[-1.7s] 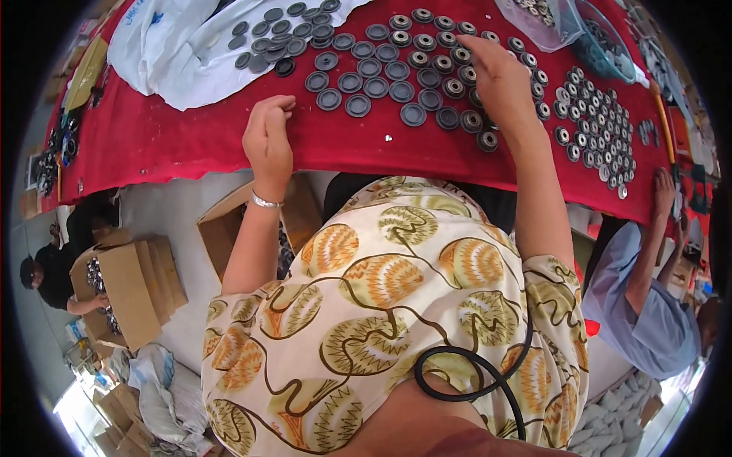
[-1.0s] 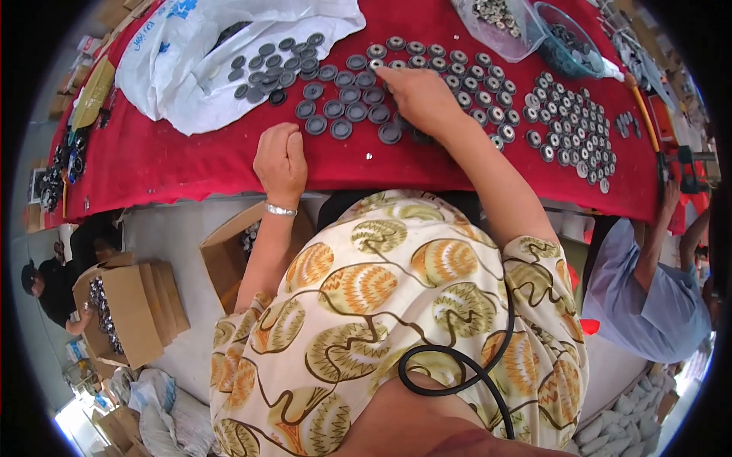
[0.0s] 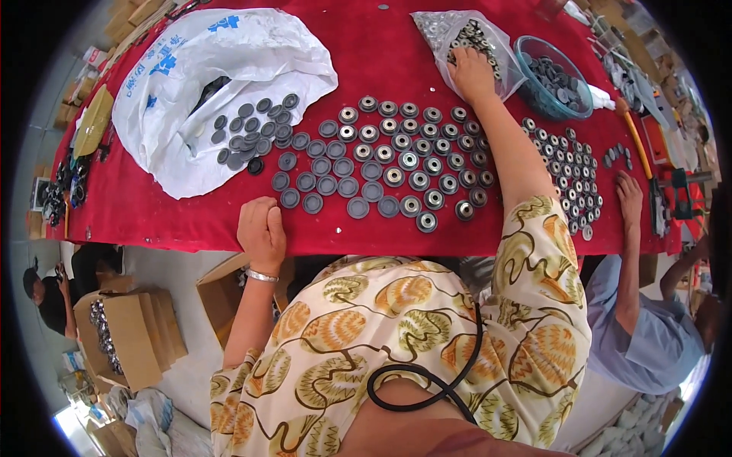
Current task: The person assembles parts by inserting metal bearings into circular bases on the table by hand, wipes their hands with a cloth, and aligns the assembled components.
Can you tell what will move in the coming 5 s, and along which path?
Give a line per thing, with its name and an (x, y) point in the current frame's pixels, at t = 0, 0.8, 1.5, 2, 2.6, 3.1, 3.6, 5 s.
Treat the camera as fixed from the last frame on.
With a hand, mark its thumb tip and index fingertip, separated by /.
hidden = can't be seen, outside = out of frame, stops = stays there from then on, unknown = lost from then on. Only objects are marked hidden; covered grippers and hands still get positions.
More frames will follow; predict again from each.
first handful of metal bearings: hidden (398, 120) (319, 207) (332, 207) (341, 203) (277, 197) (277, 203) (281, 202)
silver metal bearing: hidden hidden hidden hidden (350, 163) (358, 174) hidden (364, 177)
left hand: (274, 205)/(275, 202) (296, 179)/(333, 181) (304, 189)/(324, 182) (315, 189)/(340, 176) (322, 183)/(350, 173) (255, 186)/(281, 168) (255, 192)/(279, 175) (259, 191)/(284, 175)
right hand: (448, 63)/(456, 54) (384, 98)/(382, 92) (334, 204)/(323, 193) (342, 208)/(332, 192) (369, 158)/(363, 132) (380, 174)/(360, 155) (385, 174)/(362, 153) (408, 203)/(389, 184)

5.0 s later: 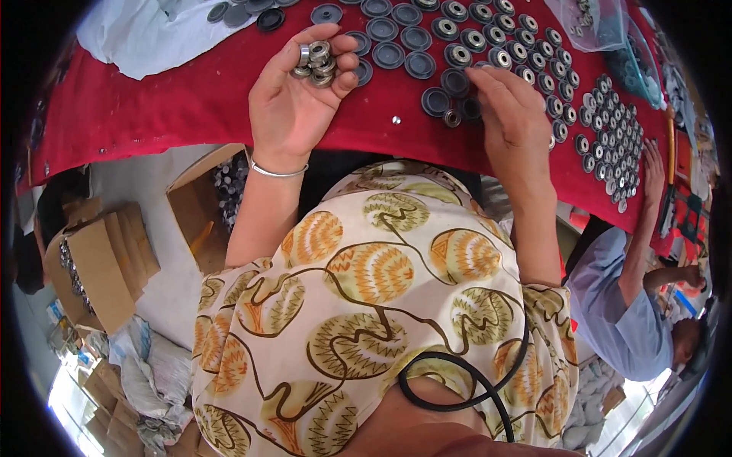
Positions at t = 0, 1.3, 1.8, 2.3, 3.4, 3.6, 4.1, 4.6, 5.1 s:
first handful of metal bearings: (315, 63) (316, 65) (351, 80) (410, 140) (372, 105) (371, 102) (377, 99) (380, 115) (355, 102)
silver metal bearing: (452, 118) (451, 80) stops
silver metal bearing: hidden hidden hidden (431, 142) (471, 100) (472, 103) (464, 102) hidden hidden
silver metal bearing: hidden hidden hidden hidden hidden hidden hidden (421, 101) (388, 77)
left hand: (280, 45)/(329, 24) (280, 50)/(334, 25) (324, 44)/(393, 45) (397, 97)/(442, 113) (355, 71)/(403, 69) (353, 68)/(404, 66) (357, 58)/(408, 60) (362, 70)/(418, 81) (326, 64)/(383, 62)
right hand: (491, 103)/(478, 73) (471, 113)/(453, 81) (506, 105)/(497, 76) (446, 150)/(438, 130) (477, 107)/(473, 79) (486, 119)/(481, 94) (487, 126)/(476, 94) (438, 112)/(439, 95) (454, 96)/(452, 81)

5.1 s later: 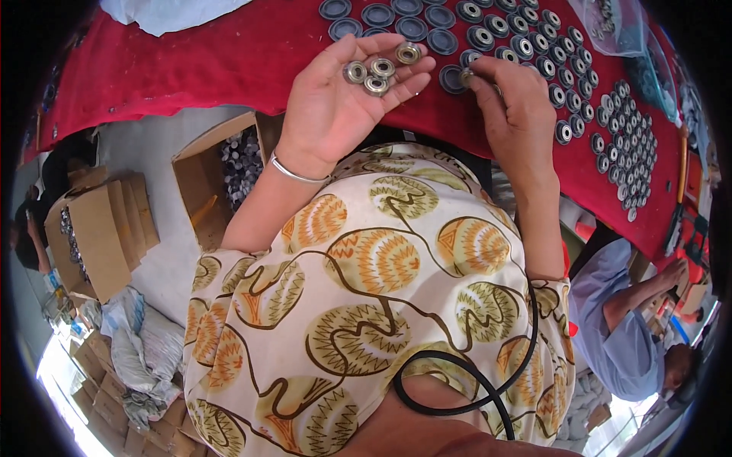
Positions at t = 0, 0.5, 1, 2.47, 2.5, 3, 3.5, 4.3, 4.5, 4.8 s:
first handful of metal bearings: (373, 74) (373, 74) (372, 76) (366, 67) (368, 68) (387, 86) (358, 76) (361, 60) (361, 62) (352, 57)
silver metal bearing: (468, 77) (456, 81) (455, 79) hidden hidden hidden (441, 101) stops
silver metal bearing: (408, 53) (408, 53) (406, 55) (409, 39) (411, 41) (429, 58) (441, 42) (438, 41) (454, 52) (454, 52)
silver metal bearing: hidden hidden hidden hidden hidden hidden (368, 68) (372, 51) (372, 55) (363, 48)
silver metal bearing: hidden hidden hidden hidden hidden hidden (363, 84) (365, 68) (365, 70) (356, 66)
left hand: (346, 35)/(404, 37) (345, 34)/(403, 36) (341, 35)/(400, 38) (330, 25)/(400, 22) (332, 26)/(401, 23) (348, 33)/(418, 43) (322, 32)/(389, 31) (318, 21)/(389, 15) (317, 23)/(388, 16) (305, 19)/(379, 10)
right hand: (474, 80)/(473, 64) (469, 82)/(471, 70) (472, 94)/(468, 79) (451, 117)/(439, 79) (452, 115)/(440, 78) (436, 64)/(435, 42) (449, 50)/(451, 30) (426, 90)/(443, 48) (468, 65)/(469, 34) (455, 80)/(443, 52)

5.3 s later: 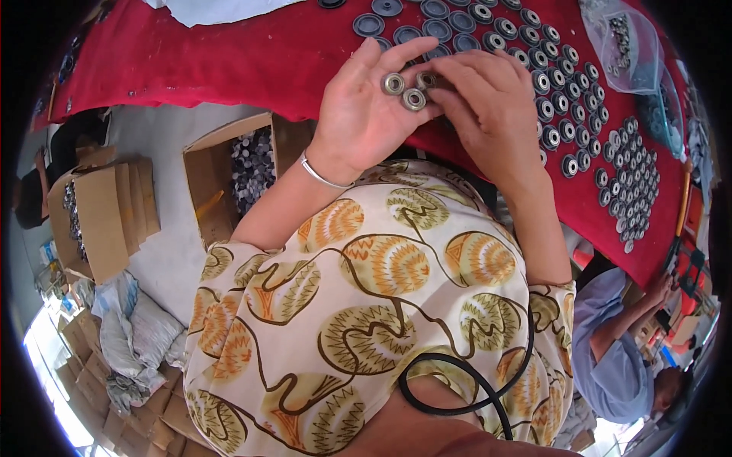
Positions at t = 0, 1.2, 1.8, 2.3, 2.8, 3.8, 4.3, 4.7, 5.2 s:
first handful of metal bearings: (409, 88) hidden (387, 54) (363, 33) (359, 46) (373, 44) (436, 2) (478, 4) (463, 1)
silver metal bearing: (427, 80) (482, 55) stops
silver metal bearing: (414, 99) hidden (410, 69) (483, 13) (472, 30) hidden hidden (474, 22) (474, 22)
right hand: (445, 90)/(441, 65) (501, 68)/(487, 44) (435, 80)/(425, 51) (488, 35)/(489, 16) (485, 41)/(481, 21) (452, 53)/(438, 24) (453, 28)/(457, 7) (479, 15)/outside (490, 37)/(468, 9)

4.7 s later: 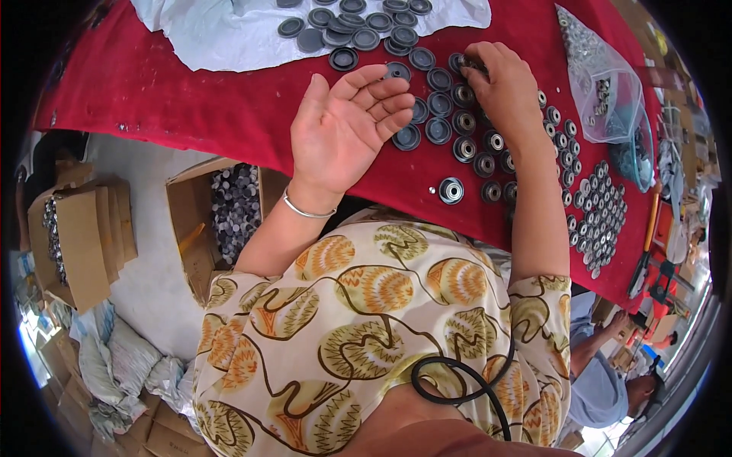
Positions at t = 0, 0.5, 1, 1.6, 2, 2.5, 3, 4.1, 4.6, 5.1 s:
first handful of metal bearings: (470, 63) (457, 63) (450, 54) stops
second handful of metal bearings: hidden hidden hidden hidden hidden hidden hidden (591, 85) (388, 87) (368, 139)
clear plastic bag of bearings: (602, 82) (602, 82) (602, 82) (581, 66) (581, 65) (578, 63) (581, 65) (585, 70) (603, 84) (603, 84)
left hand: (308, 74)/(377, 65) (307, 76)/(382, 70) (293, 71)/(361, 63) (269, 68)/(330, 57) (278, 70)/(338, 61) (277, 70)/(334, 62) (281, 71)/(339, 64) (303, 65)/(351, 61) (381, 74)/(431, 76) (334, 83)/(381, 83)
right hand: (466, 67)/(469, 51) (474, 89)/(457, 62) (548, 78)/(551, 60) (565, 97)/(570, 93) (551, 48)/(562, 48) (562, 60)/(565, 59) (563, 66)/(567, 66) (583, 78)/(589, 81) (392, 98)/(394, 80) (362, 121)/(354, 109)

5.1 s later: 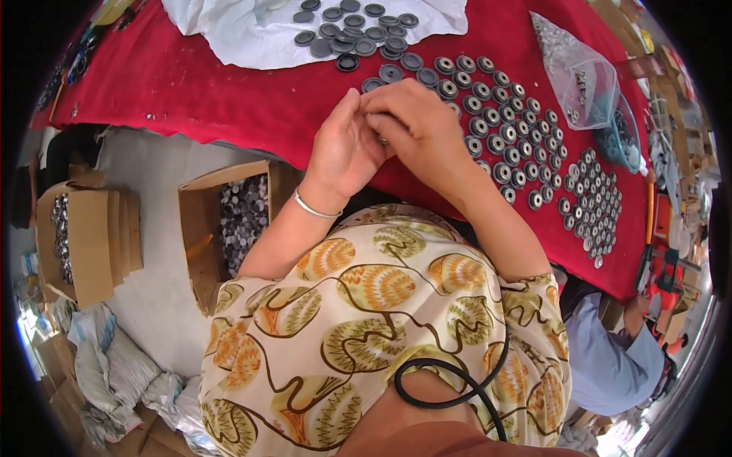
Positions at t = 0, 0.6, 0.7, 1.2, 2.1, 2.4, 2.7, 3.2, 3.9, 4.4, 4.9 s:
second handful of metal bearings: (382, 137) (396, 138) (392, 144) (364, 119) (354, 124) (358, 125) (369, 118) (401, 155) (363, 121) stops
silver metal bearing: hidden (418, 113) (418, 115) (462, 82) (429, 84) stops
silver metal bearing: hidden hidden hidden hidden hidden hidden hidden (419, 124) (435, 107) (430, 112) (433, 117)
left hand: (352, 91)/(391, 91) (399, 108)/(408, 112) (397, 113)/(407, 117) (347, 91)/(377, 88) (331, 93)/(372, 91) (335, 94)/(376, 94) (337, 83)/(385, 81) (375, 101)/(426, 110) (326, 86)/(384, 88) stops
right hand: (378, 120)/(370, 109) (420, 121)/(421, 107) (417, 124)/(420, 106) (459, 91)/(461, 65) (442, 98)/(433, 74) (449, 107)/(429, 81) (455, 98)/(438, 72) (433, 132)/(433, 118) (452, 100)/(449, 91) (456, 132)/(434, 105) (456, 159)/(436, 125)

